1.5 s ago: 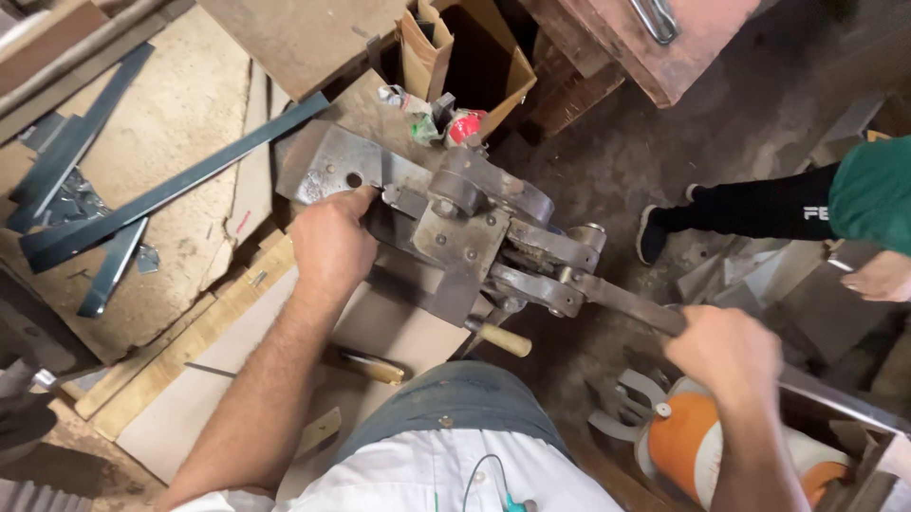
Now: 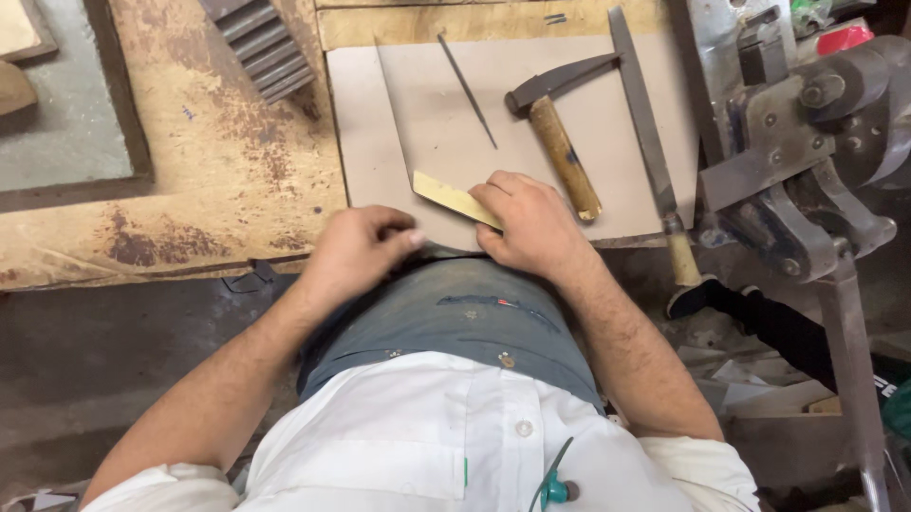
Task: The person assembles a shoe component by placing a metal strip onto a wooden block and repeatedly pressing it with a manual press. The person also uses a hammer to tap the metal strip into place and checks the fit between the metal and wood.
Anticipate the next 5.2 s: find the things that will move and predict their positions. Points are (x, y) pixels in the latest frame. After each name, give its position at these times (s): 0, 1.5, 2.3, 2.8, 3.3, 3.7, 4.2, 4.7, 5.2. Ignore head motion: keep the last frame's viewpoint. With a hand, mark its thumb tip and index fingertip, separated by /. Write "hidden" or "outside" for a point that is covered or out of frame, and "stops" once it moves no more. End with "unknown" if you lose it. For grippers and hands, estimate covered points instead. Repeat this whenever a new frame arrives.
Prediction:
bent dark metal strip: (404, 159) (528, 108) (519, 126) (539, 69) (795, 4) (766, 9) outside outside outside
pale wooden block: (458, 201) (515, 179) (515, 192) (487, 186) (436, 174) stops
long steel press lever: (854, 373) (854, 373) (854, 373) (854, 373) (851, 396) outside (881, 391) (895, 400) (887, 382)
left hand: (416, 232)/(406, 217) (512, 186)/(515, 156) (511, 201)/(514, 164) (510, 137)/(516, 106) (735, 24)/(758, 18) (723, 19)/(744, 8) (742, 9)/outside (712, 1)/outside outside
right hand: (481, 227)/(474, 194) (517, 233)/(526, 195) (497, 249)/(526, 208) (519, 236)/(546, 183) (766, 344)/(806, 345) (822, 384)/(837, 373) (793, 346)/(806, 355) (799, 351)/(809, 356) (790, 323)/(811, 331)

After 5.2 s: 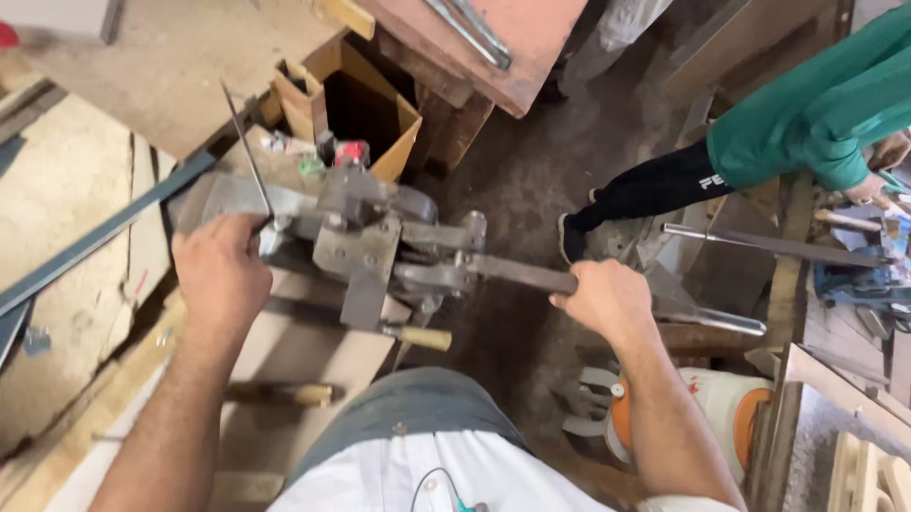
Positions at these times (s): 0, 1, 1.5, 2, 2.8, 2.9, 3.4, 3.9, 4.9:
bent dark metal strip: (265, 199) (156, 420) (193, 383) (196, 388) (210, 414) (222, 423) (247, 444) (268, 249) (299, 223)
pale wooden block: (245, 488) (227, 427) (212, 436) (215, 441) (202, 478) (207, 476) (188, 475) stops
long steel press lever: (609, 294) (539, 274) (539, 274) (539, 274) (539, 274) (539, 274) (539, 274) (598, 295) (639, 340)
left hand: (251, 241)/(263, 223) (165, 452)/(166, 424) (193, 418)/(201, 384) (205, 417)/(215, 384) (224, 430)/(232, 423) (231, 442)/(229, 435) (209, 469)/(208, 458) (257, 284)/(259, 274) (282, 248)/(294, 233)
right hand: (552, 299)/(573, 283) (244, 461)/(244, 422) (246, 458)/(233, 428) (253, 489)/(236, 435) (293, 464)/(258, 435) (303, 439)/(266, 426) (314, 393)/(287, 364) (548, 300)/(569, 260) (582, 334)/(614, 326)

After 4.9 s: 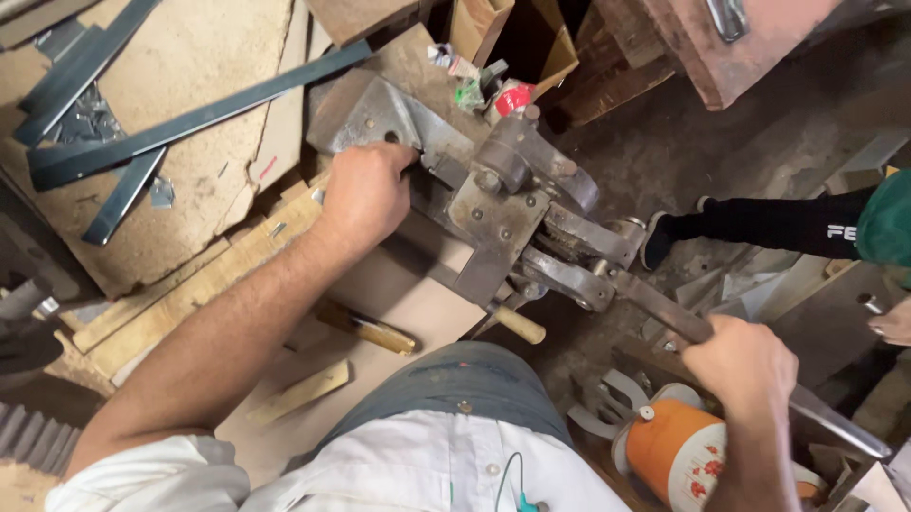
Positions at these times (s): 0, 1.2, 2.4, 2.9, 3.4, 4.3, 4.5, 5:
bent dark metal strip: (420, 151) (419, 147) (279, 404) (235, 353) (248, 352) (273, 354) (256, 344) (236, 339)
pale wooden block: (300, 394) (300, 394) (300, 394) (246, 416) (248, 435) (256, 447) (243, 432) (230, 422)
long steel press lever: (743, 363) (757, 356) (682, 278) stops
left hand: (397, 174)/(411, 161) (385, 171)/(405, 159) (237, 411)/(242, 399) (292, 390)/(246, 362) (287, 394)/(250, 348) (241, 405)/(288, 362) (234, 383)/(276, 339) (217, 370)/(254, 336)
right hand: (675, 336)/(709, 336) (686, 332)/(711, 325) (360, 383)/(331, 348) (334, 391)/(301, 372) (334, 422)/(321, 389) (352, 422)/(338, 389) (342, 415)/(323, 375) (339, 393)/(317, 360)

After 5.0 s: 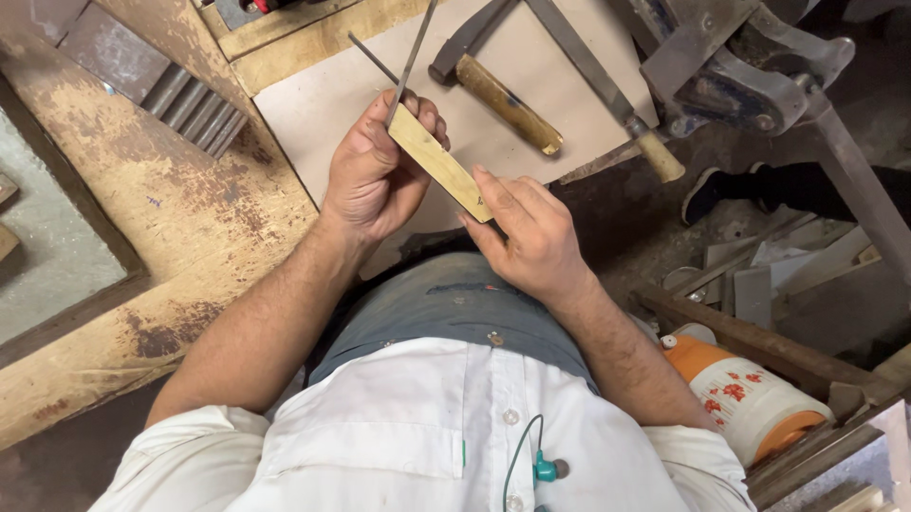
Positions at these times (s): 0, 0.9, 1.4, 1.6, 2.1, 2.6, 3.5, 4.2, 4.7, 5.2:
bent dark metal strip: (396, 102) (411, 120) (431, 97) (437, 84) (618, 65) (791, 142) (757, 147) outside (361, 98) (343, 158)
pale wooden block: (438, 162) (455, 175) (465, 158) (455, 134) (564, 154) (718, 197) (705, 208) (496, 88) (402, 158) (401, 168)
wooden-handled hammer: (495, 95) (495, 95) (495, 95) (495, 95) (519, 149) (750, 271) (866, 165) (573, 181) (510, 125) (510, 125)
left hand: (370, 126)/(409, 111) (389, 153)/(421, 129) (461, 175)/(461, 146) (454, 163)/(445, 137) (575, 128)/(581, 110) (793, 154)/(770, 157) (756, 163)/(734, 167) (482, 81)/(492, 73) (385, 159)/(401, 141) (335, 209)/(320, 163)
right hand: (464, 219)/(475, 165) (484, 210)/(489, 178) (465, 221)/(477, 176) (498, 183)/(505, 132) (508, 169)/(501, 146) (693, 288)/(728, 271) (818, 224)/(862, 184) (582, 222)/(587, 174) (431, 222)/(435, 166) (444, 197)/(436, 151)

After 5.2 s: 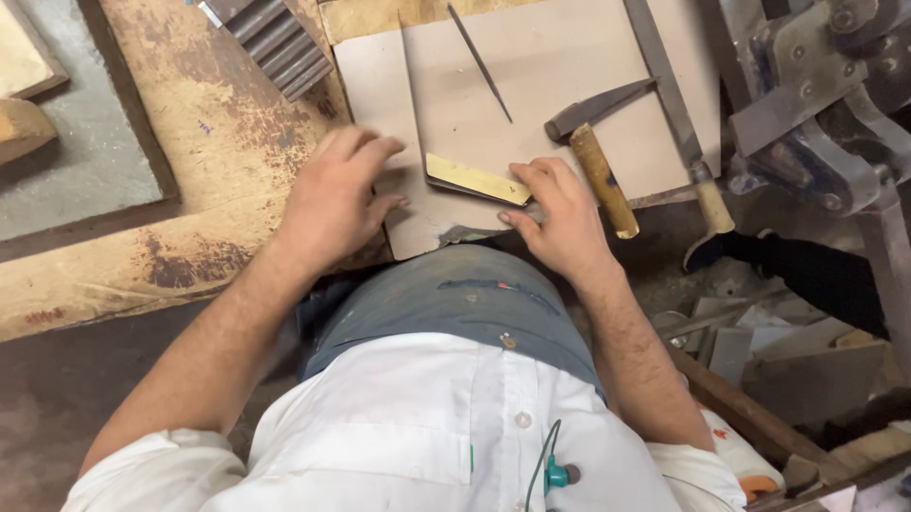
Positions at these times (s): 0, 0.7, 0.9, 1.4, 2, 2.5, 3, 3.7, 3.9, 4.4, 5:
bent dark metal strip: (421, 156) (398, 114) (398, 110) (391, 115) (353, 123) (535, 132) outside outside outside outside outside
pale wooden block: (477, 179) (478, 190) (481, 187) (484, 188) (489, 201) (502, 177) stops
wooden-handled hammer: (596, 166) (596, 166) (596, 166) (596, 166) (596, 166) (602, 157) (630, 148) stops
long steel press lever: (897, 292) (897, 292) (897, 292) (897, 292) (897, 292) (897, 292) (828, 313) (865, 360) (867, 360) (875, 363) (878, 363)
left hand: (401, 204)/(398, 156) (418, 186)/(432, 174) (426, 191)/(436, 179) (432, 193)/(438, 184) (409, 207)/(410, 195) (452, 159)/(478, 144) outside (734, 7)/outside (731, 13)/outside (725, 16)/outside (724, 5)/outside
right hand: (507, 214)/(513, 170) (517, 206)/(517, 179) (512, 200)/(514, 173) (515, 192)/(516, 169) (534, 197)/(519, 175) (635, 181)/(667, 155) (774, 273)/(820, 266) (803, 299)/(817, 311) (805, 304)/(817, 319) stops

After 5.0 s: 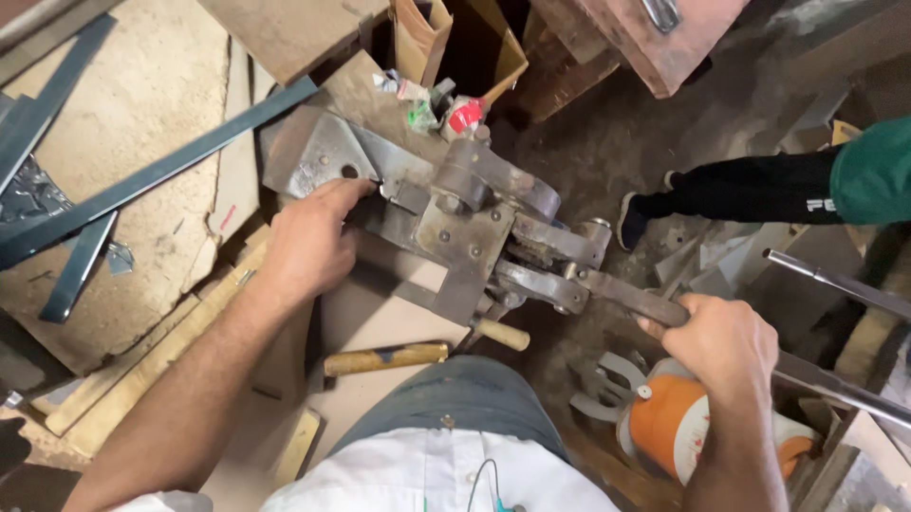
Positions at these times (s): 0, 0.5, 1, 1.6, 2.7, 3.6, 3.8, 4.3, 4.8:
bent dark metal strip: (377, 182) (382, 181) (380, 165) (294, 454) (245, 437) (242, 416) (243, 425) (251, 422) (287, 466)
pale wooden block: (296, 449) (296, 449) (296, 449) (296, 449) (288, 442) (284, 439) (289, 445) (301, 428) (331, 442)
long steel press lever: (729, 343) (711, 337) (707, 330) (606, 344) stops
left hand: (344, 228)/(368, 185) (330, 218)/(368, 191) (327, 219)/(370, 178) (253, 479)/(275, 456) (274, 458)/(238, 441) (259, 459)/(244, 404) (237, 459)/(257, 415) (281, 439)/(288, 413) (269, 472)/(251, 470)
right hand: (639, 322)/(674, 321) (633, 327)/(665, 327) (624, 314)/(656, 308) (443, 365)/(450, 350) (336, 437)/(296, 419) (334, 451)/(306, 422) (337, 449)/(306, 425) (290, 454)/(314, 400) (324, 463)/(344, 405)

